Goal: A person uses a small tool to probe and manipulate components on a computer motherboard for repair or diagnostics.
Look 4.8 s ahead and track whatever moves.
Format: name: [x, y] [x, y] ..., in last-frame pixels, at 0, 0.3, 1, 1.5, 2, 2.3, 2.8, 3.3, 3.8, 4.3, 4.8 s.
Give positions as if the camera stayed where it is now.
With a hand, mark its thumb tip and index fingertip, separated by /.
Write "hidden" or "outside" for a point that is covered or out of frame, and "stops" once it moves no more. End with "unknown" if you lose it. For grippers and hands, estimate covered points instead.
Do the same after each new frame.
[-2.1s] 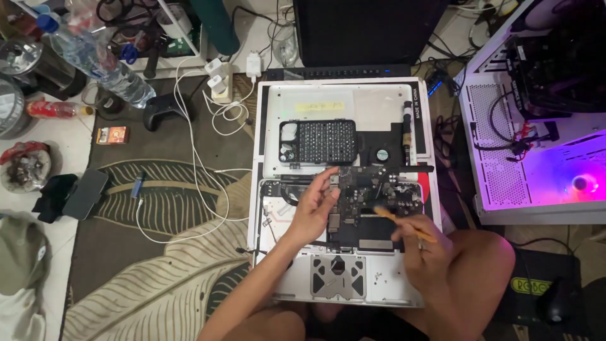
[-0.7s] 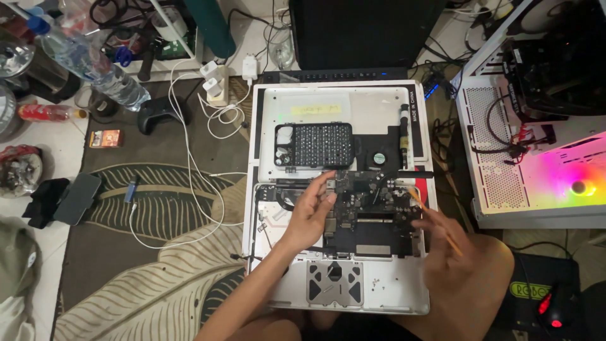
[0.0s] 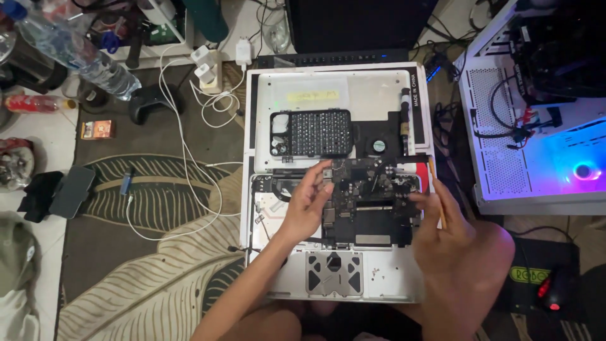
orange-handled cleaning brush: [437, 193] [427, 194] [391, 196] [369, 200] [354, 208] [363, 206] [371, 209] [403, 205] [413, 205] [411, 204] [406, 204]
right hand: [435, 200]/[434, 181] [428, 197]/[418, 185] [391, 203]/[385, 190] [363, 211]/[359, 193] [349, 218]/[343, 202] [359, 219]/[352, 203] [366, 220]/[360, 206] [394, 213]/[391, 201] [407, 210]/[403, 198] [405, 210]/[399, 201] [399, 210]/[395, 201]

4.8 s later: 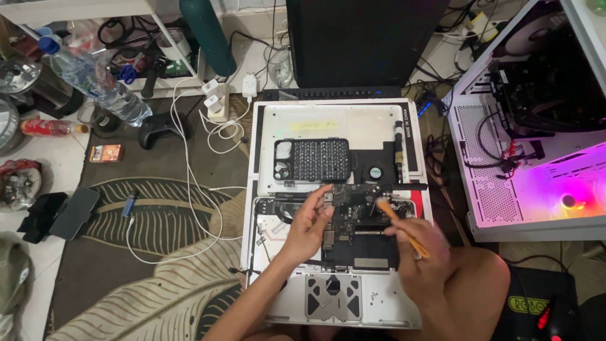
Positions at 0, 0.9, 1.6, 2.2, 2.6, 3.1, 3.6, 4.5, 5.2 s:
orange-handled cleaning brush: [402, 226] [402, 227] [408, 229] [407, 229] [406, 231] [408, 229] [406, 227] [400, 237] [403, 241]
right hand: [396, 232]/[392, 223] [395, 232]/[391, 222] [404, 234]/[398, 226] [403, 234]/[397, 225] [401, 235]/[394, 231] [404, 233]/[396, 226] [402, 233]/[399, 225] [398, 238]/[391, 232] [403, 241]/[394, 237]

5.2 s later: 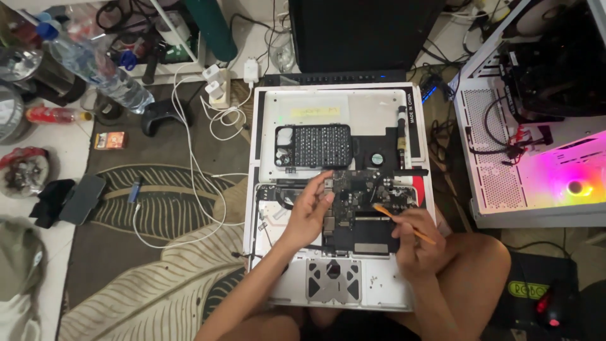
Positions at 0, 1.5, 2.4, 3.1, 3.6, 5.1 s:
orange-handled cleaning brush: [403, 224] [406, 211] [383, 220] [381, 211] [363, 213] [365, 242]
right hand: [403, 224]/[394, 220] [400, 209]/[393, 208] [377, 219]/[370, 218] [374, 214]/[368, 209] [356, 224]/[353, 210] [358, 251]/[355, 239]

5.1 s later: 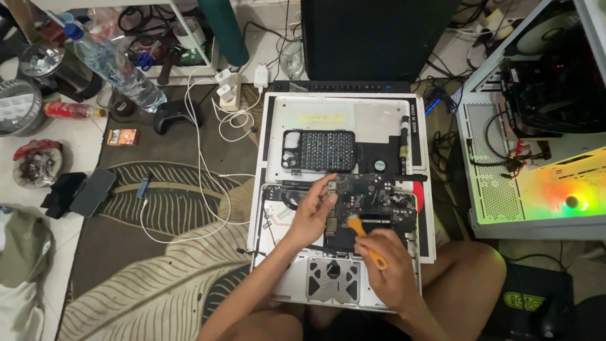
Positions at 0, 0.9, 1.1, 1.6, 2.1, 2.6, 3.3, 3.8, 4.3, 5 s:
orange-handled cleaning brush: [366, 242] [356, 251] [357, 244] [357, 247] [358, 245] [358, 245] [357, 238] [360, 231] [361, 228] [359, 219]
right hand: [360, 251]/[357, 239] [347, 255]/[341, 245] [352, 251]/[348, 241] [352, 252]/[348, 246] [353, 249]/[349, 243] [353, 247]/[347, 243] [353, 244]/[348, 239] [355, 237]/[350, 231] [356, 230]/[350, 227] [352, 228]/[349, 217]

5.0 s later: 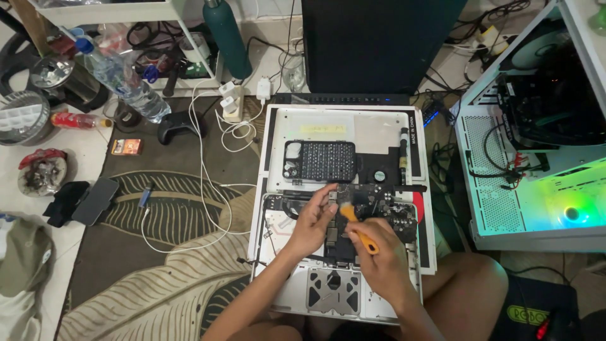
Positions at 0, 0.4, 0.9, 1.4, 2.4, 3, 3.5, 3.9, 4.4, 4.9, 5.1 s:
orange-handled cleaning brush: [358, 228] [358, 224] [360, 210] [357, 208] [369, 216] [385, 223] [392, 222] [412, 213] [412, 215] [445, 210] [458, 211]
right hand: [351, 237]/[349, 226] [354, 233]/[349, 223] [353, 218]/[350, 206] [351, 216]/[347, 205] [362, 225]/[358, 215] [380, 223]/[374, 220] [391, 223]/[383, 221] [405, 217]/[402, 208] [410, 217]/[402, 211] [450, 211]/[442, 201] [461, 212]/[453, 204]

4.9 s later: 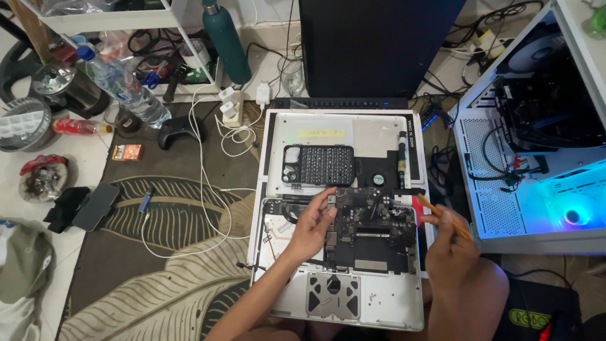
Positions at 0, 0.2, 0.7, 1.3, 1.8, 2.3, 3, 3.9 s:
orange-handled cleaning brush: [442, 216] [455, 217] [437, 219] [427, 221] [403, 223] [401, 222] [371, 220] [357, 243]
right hand: [447, 217]/[439, 207] [458, 217]/[450, 210] [436, 221]/[434, 208] [421, 223]/[419, 205] [399, 228]/[394, 215] [395, 227]/[391, 213] [365, 230]/[361, 213] [351, 251]/[345, 240]

